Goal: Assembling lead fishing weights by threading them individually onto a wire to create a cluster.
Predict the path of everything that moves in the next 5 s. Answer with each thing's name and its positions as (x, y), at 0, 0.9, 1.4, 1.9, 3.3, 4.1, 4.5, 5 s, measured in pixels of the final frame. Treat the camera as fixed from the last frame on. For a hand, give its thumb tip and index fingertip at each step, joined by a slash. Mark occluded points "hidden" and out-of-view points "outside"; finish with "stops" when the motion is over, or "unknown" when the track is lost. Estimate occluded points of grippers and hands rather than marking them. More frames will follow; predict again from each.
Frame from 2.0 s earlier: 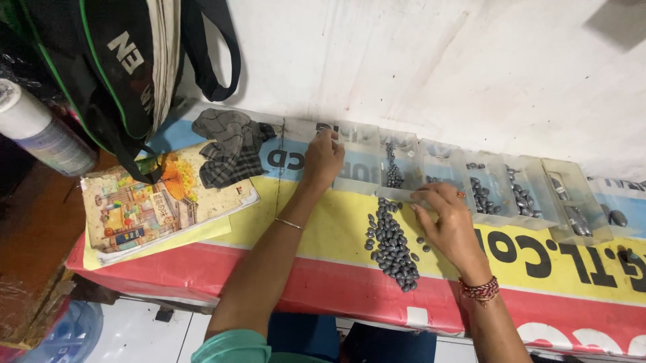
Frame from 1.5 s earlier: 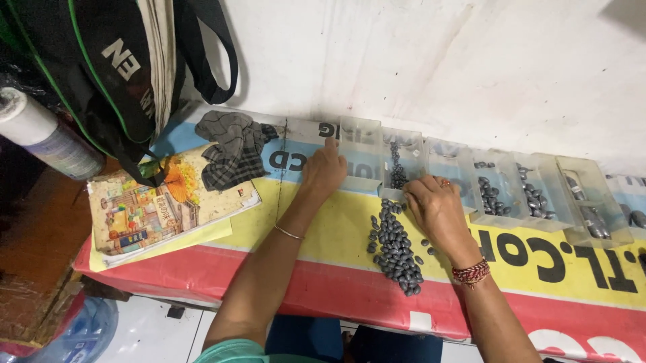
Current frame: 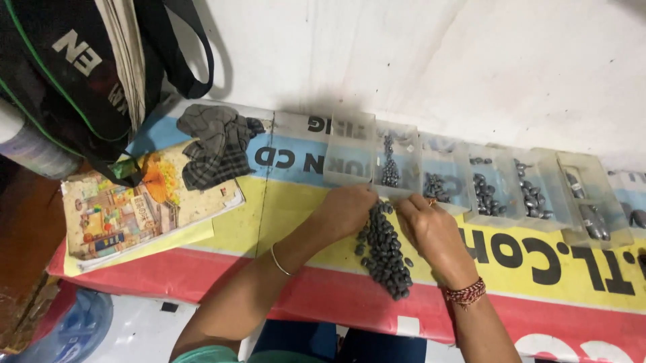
short thin metal wire: hidden (398, 210) (411, 208) (414, 215) hidden (396, 202) (409, 204) (410, 207)
oval lead weight: hidden (381, 207) (408, 204) (412, 213) hidden hidden hidden hidden
oval lead weight: hidden hidden hidden hidden hidden (387, 197) (406, 203) (407, 205)
left hand: (366, 203)/(362, 212) (368, 217)/(364, 215) (401, 206)/(407, 198) (408, 213)/(408, 210) (376, 194)/(370, 211) (382, 196)/(386, 196) (400, 201)/(407, 197) (403, 202)/(406, 203)
right hand: (396, 213)/(399, 218) (399, 213)/(395, 206) (414, 215)/(417, 202) (413, 221)/(421, 212) (396, 213)/(391, 204) (402, 210)/(399, 200) (411, 208)/(414, 197) (414, 211)/(419, 202)

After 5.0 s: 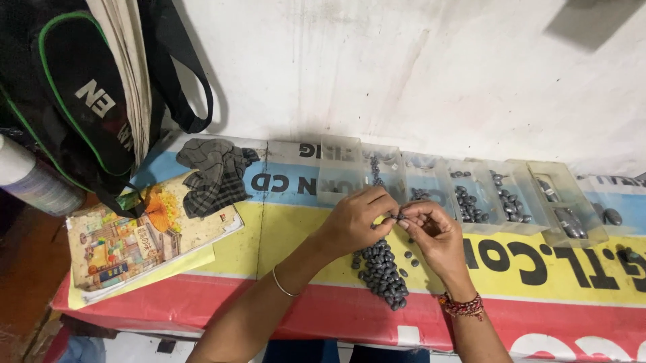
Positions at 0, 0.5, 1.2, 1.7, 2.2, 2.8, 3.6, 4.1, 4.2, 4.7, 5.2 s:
oval lead weight: (396, 217) (348, 173) hidden hidden hidden hidden hidden hidden hidden hidden hidden
oval lead weight: hidden hidden hidden (380, 211) (394, 215) (402, 210) hidden hidden hidden hidden hidden
left hand: (392, 213)/(394, 214) (346, 182)/(349, 172) (372, 213)/(368, 223) (377, 211)/(379, 209) (390, 215)/(395, 211) (395, 212)/(404, 203) (340, 180)/(340, 170) (367, 215)/(357, 229) (375, 214)/(358, 228) (372, 215)/(364, 228) (386, 219)/(386, 212)
right hand: (403, 222)/(406, 213) (398, 219)/(403, 210) (398, 221)/(401, 212) (397, 224)/(397, 213) (400, 220)/(403, 210) (403, 218)/(408, 208) (403, 220)/(404, 213) (400, 221)/(400, 211) (400, 223)/(398, 213) (399, 226)/(393, 215) (401, 225)/(398, 213)

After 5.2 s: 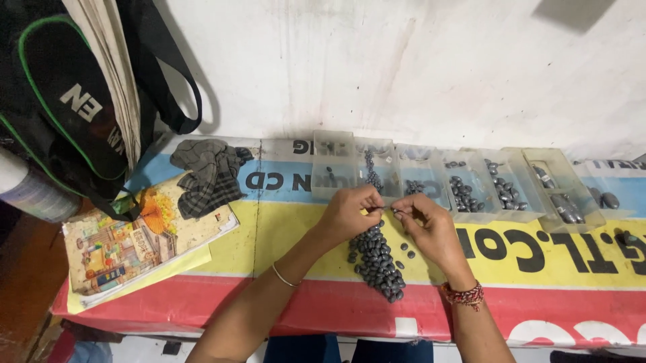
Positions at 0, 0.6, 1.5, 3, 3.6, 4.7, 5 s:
oval lead weight: (383, 208) (396, 208) hidden hidden hidden hidden hidden
left hand: (381, 211)/(381, 205) (391, 211)/(395, 206) (361, 219)/(358, 219) (360, 213)/(360, 212) (380, 220)/(380, 212) (355, 187)/(359, 183) (365, 219)/(362, 225)

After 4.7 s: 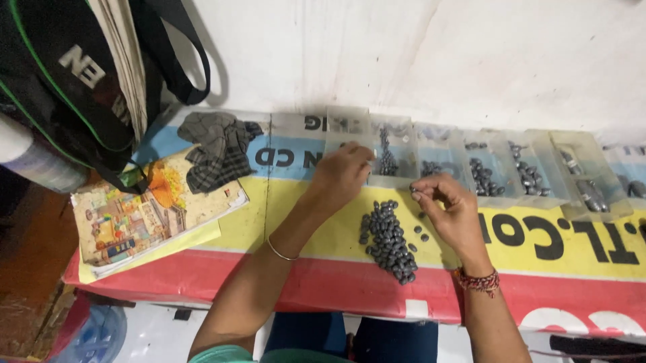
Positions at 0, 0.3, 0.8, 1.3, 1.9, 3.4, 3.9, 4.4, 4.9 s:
left hand: (367, 166)/(371, 162) (376, 200)/(373, 206) (397, 189)/(403, 185) (402, 190)/(408, 185) (395, 178)/(396, 177) (402, 192)/(406, 187) (405, 198)/(406, 194) (379, 167)/(379, 154) (420, 238)/(431, 229)

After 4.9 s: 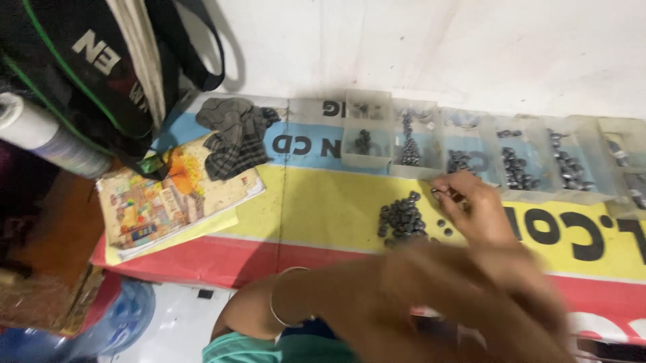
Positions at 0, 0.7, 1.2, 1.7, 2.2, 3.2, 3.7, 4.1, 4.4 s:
short thin metal wire: (434, 191) (442, 185) (435, 190) (430, 192) (418, 193) (426, 185) (428, 189) (413, 198) (412, 196)
left hand: (442, 238)/(455, 229) (420, 217)/(443, 213) (454, 254)/(491, 254) (380, 205)/(379, 201) (406, 194)/(407, 187) (382, 170)/(384, 166) (385, 220)/(384, 209) (389, 214)/(393, 201) (404, 195)/(408, 186)
right hand: (442, 193)/(433, 183) (446, 189)/(440, 181) (441, 194)/(431, 183) (433, 196)/(428, 190) (422, 198)/(417, 187) (427, 186)/(426, 181) (429, 190)/(426, 184) (414, 200)/(410, 192) (413, 200)/(411, 190)

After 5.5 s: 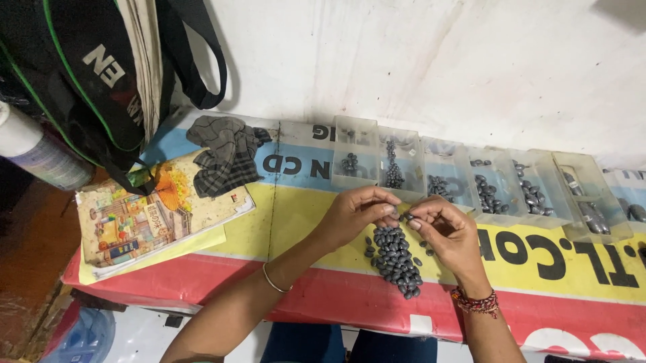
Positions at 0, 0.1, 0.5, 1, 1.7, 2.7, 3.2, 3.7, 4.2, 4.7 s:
oval lead weight: hidden hidden hidden hidden hidden (391, 210) (397, 211) (394, 196) hidden hidden
left hand: (390, 207)/(397, 201) (389, 205)/(397, 201) (388, 203)/(394, 202) (395, 218)/(399, 209) (379, 208)/(384, 204) (389, 214)/(388, 206) (392, 216)/(396, 203) (391, 201)/(396, 196) (377, 220)/(376, 220) (389, 218)/(389, 211)

